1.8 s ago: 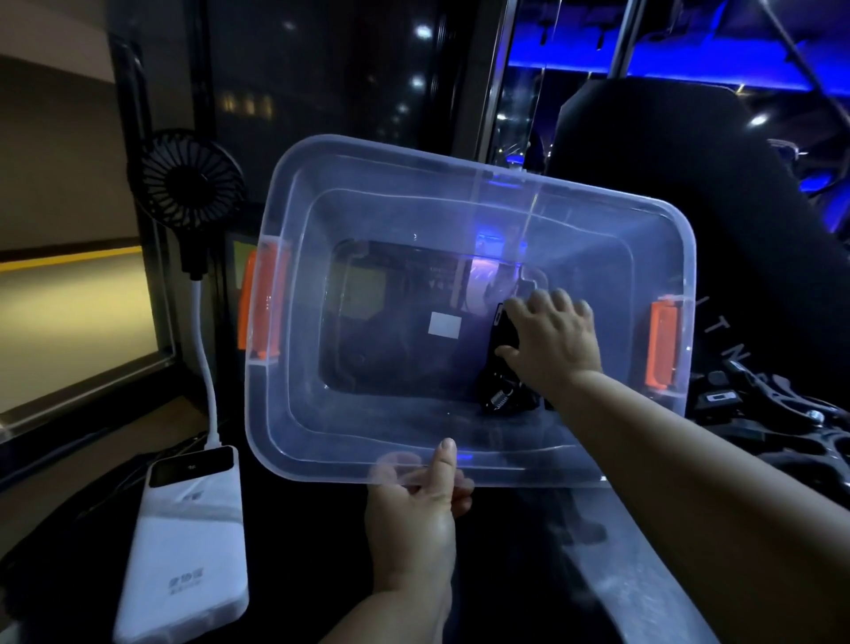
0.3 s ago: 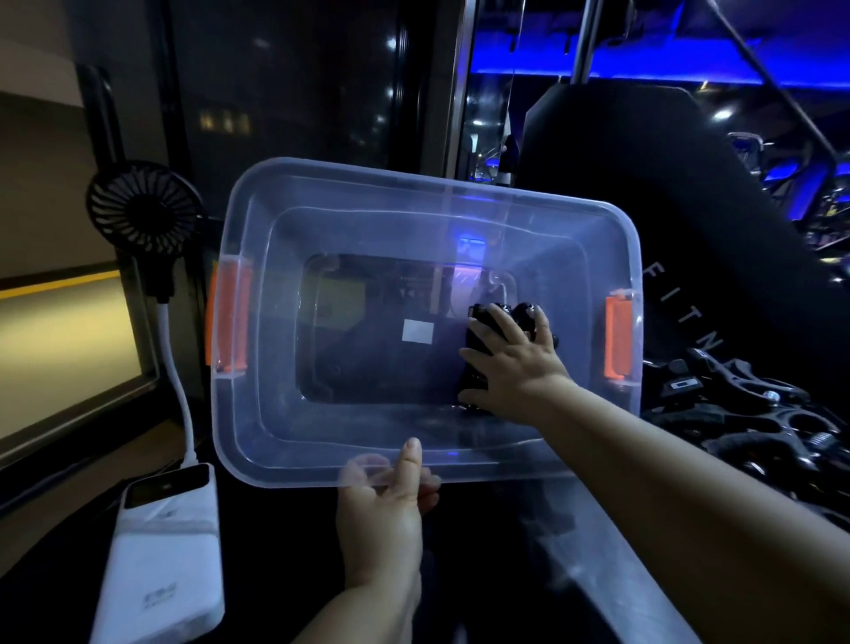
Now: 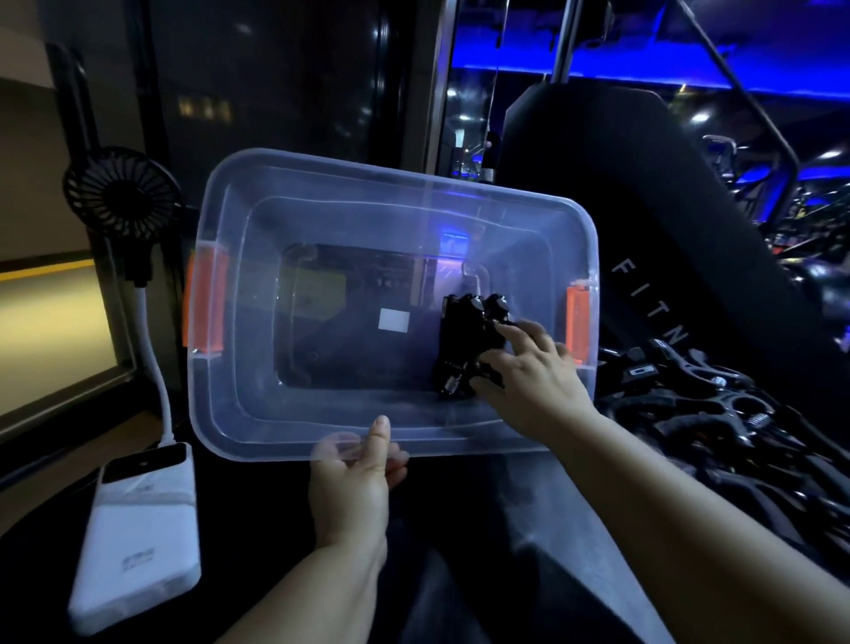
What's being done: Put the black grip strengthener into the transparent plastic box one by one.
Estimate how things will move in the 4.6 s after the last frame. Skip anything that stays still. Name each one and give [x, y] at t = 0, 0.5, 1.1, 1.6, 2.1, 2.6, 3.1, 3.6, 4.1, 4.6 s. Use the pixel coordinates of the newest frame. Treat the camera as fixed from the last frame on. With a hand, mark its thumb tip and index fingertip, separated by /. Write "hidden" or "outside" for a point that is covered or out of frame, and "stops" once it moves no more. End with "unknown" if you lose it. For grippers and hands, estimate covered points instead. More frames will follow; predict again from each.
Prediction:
black grip strengthener: hidden hidden [737, 483] [727, 475] [730, 480] [737, 487] [684, 473] [671, 465] [697, 460] [675, 474]
left hand: [378, 416]/[364, 428] [381, 416]/[372, 431] [380, 417]/[375, 436] [383, 416]/[373, 431] [383, 417]/[373, 430] [384, 417]/[372, 430] [388, 419]/[383, 439] [386, 418]/[374, 429] [382, 420]/[380, 437] [383, 418]/[380, 437]
right hand: [471, 379]/[480, 362] [605, 424]/[599, 409] [686, 469]/[701, 460] [679, 467]/[693, 455] [690, 475]/[716, 475] [692, 475]/[715, 467] [648, 494]/[666, 445] [633, 477]/[650, 410] [702, 428]/[685, 373] [701, 427]/[671, 385]

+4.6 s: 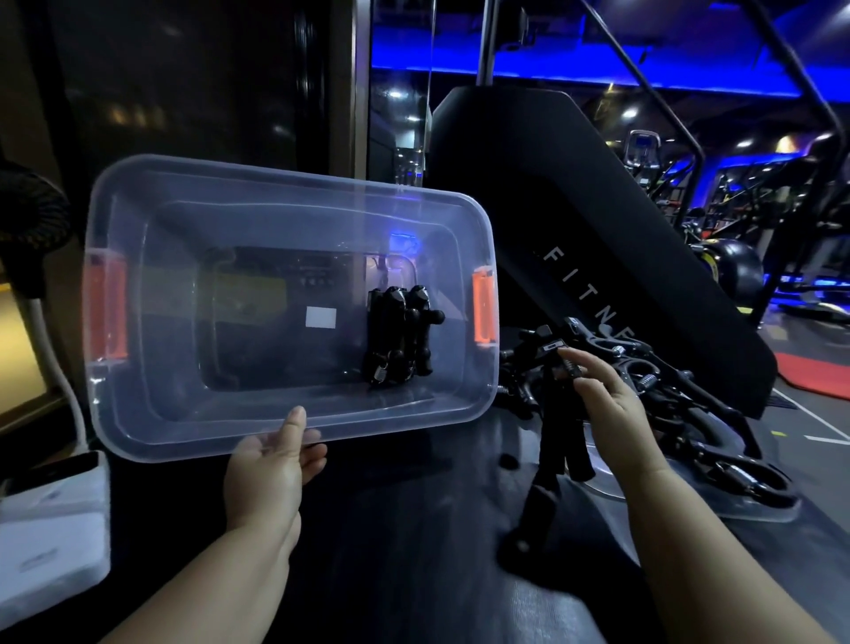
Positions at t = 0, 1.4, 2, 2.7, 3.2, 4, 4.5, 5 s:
black grip strengthener: [558, 428] [410, 322] [365, 339] stops
right hand: [575, 384]/[554, 352] [403, 326]/[413, 272] [354, 340]/[355, 297] [355, 335]/[354, 311] [363, 340]/[356, 320] [350, 362]/[357, 333] [349, 359]/[350, 321] [376, 339]/[390, 310]

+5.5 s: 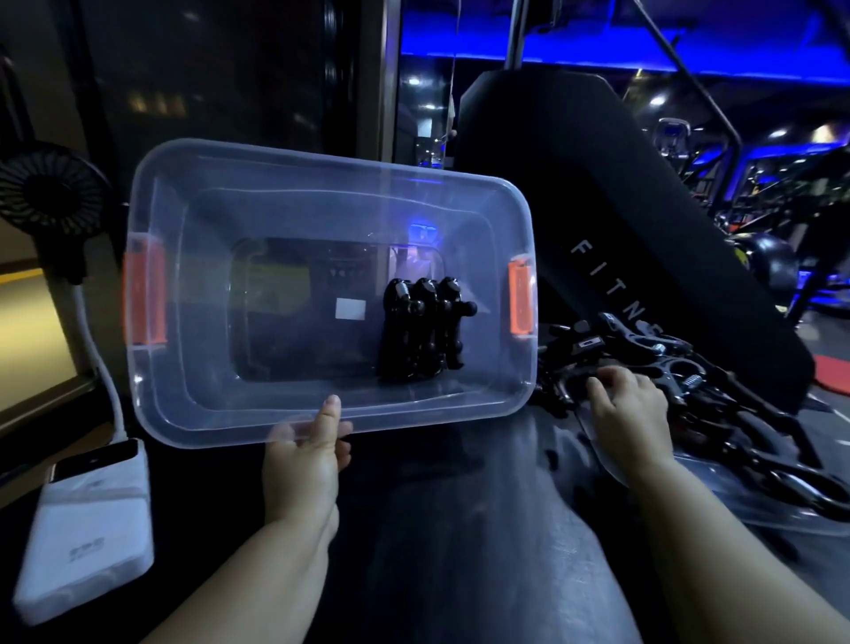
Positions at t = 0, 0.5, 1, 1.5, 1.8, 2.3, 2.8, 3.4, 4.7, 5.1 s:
black grip strengthener: [571, 392] [561, 402] [564, 406] [564, 407] [577, 400] [594, 405] [597, 399] [608, 369] [420, 315] [386, 323]
right hand: [593, 379]/[595, 375] [553, 411]/[555, 379] [549, 415]/[546, 386] [558, 406]/[546, 398] [576, 411]/[580, 391] [589, 416]/[610, 441] [590, 404]/[604, 422] [604, 387]/[599, 386] [411, 345]/[449, 263] [377, 336]/[403, 278]

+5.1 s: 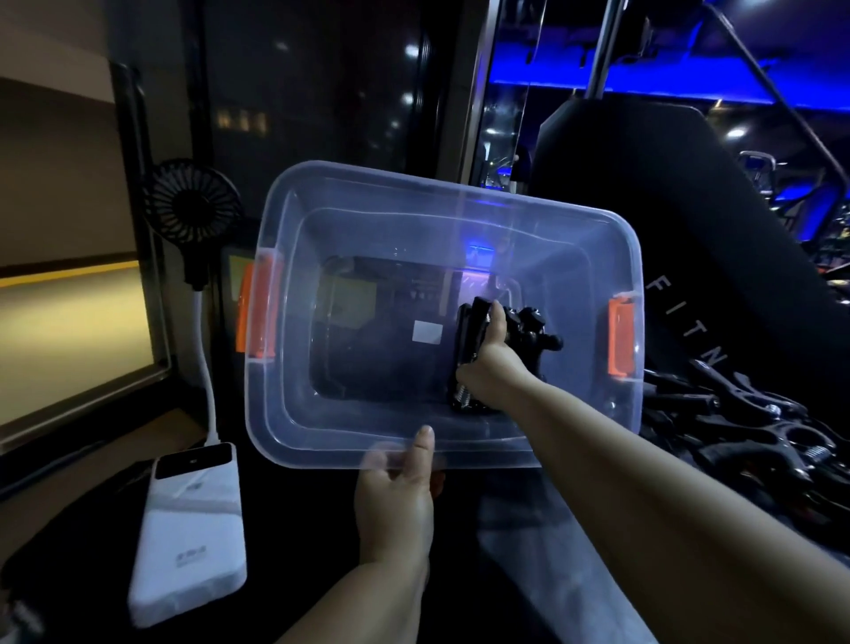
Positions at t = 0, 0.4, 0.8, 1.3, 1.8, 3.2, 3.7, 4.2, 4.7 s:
black grip strengthener: [473, 352] [459, 361] stops
black grip strengthener: hidden hidden hidden hidden hidden [673, 442] [644, 442] [647, 453] [692, 449]
right hand: [461, 365]/[491, 306] [461, 373]/[478, 317] [461, 386]/[492, 308] [445, 383]/[441, 332] [442, 384]/[438, 344] [695, 460]/[706, 449] [640, 428]/[648, 402] [627, 427]/[649, 424] [698, 431]/[708, 429]

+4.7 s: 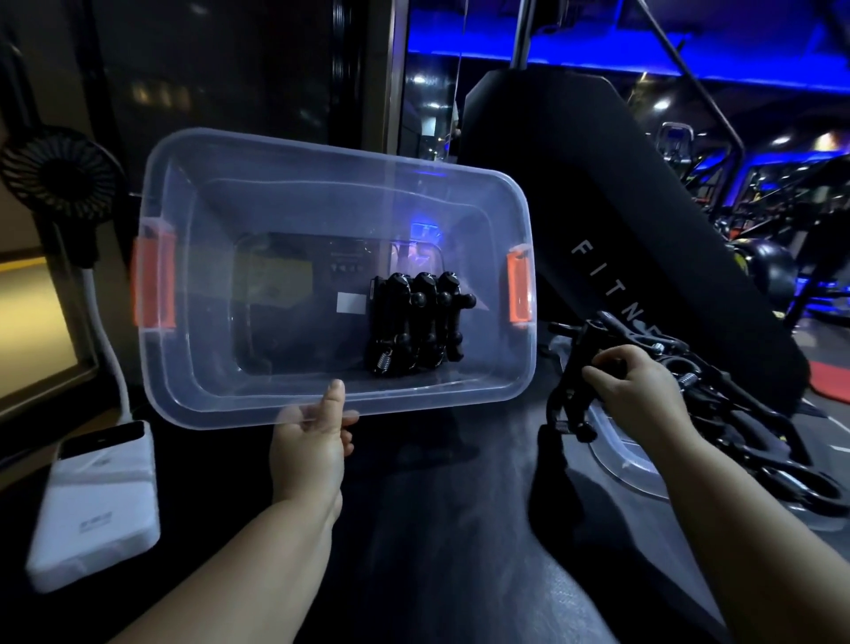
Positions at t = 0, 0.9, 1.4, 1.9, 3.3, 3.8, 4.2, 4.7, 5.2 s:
black grip strengthener: [579, 382] [589, 403] [585, 452] [586, 469] [561, 471] [430, 309] [372, 317] [368, 321] [365, 320]
right hand: [583, 367]/[592, 364] [609, 386]/[624, 380] [598, 385]/[613, 383] [611, 410]/[610, 419] [546, 434]/[513, 418] [447, 282]/[430, 255] [381, 307]/[375, 277] [374, 306]/[373, 278] [359, 324]/[369, 274]

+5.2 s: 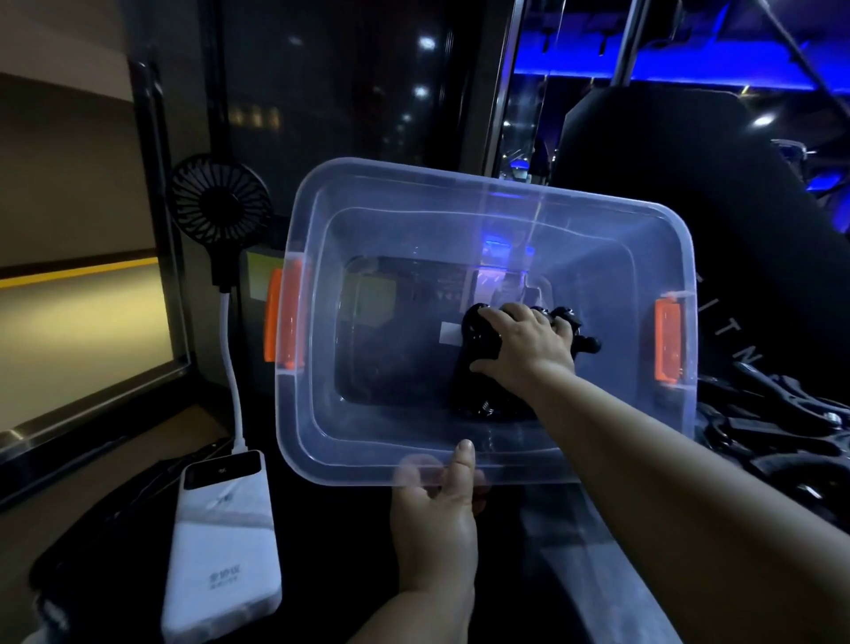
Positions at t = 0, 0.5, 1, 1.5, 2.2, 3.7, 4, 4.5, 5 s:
black grip strengthener: hidden hidden hidden outside outside [821, 573] [815, 598] [805, 576] [800, 558]
right hand: [470, 360]/[482, 306] [473, 357]/[497, 295] [585, 370]/[598, 351] [804, 485]/[803, 474] outside [740, 524]/[760, 499] [754, 531]/[750, 516] [767, 511]/[766, 510] [773, 530]/[763, 477]

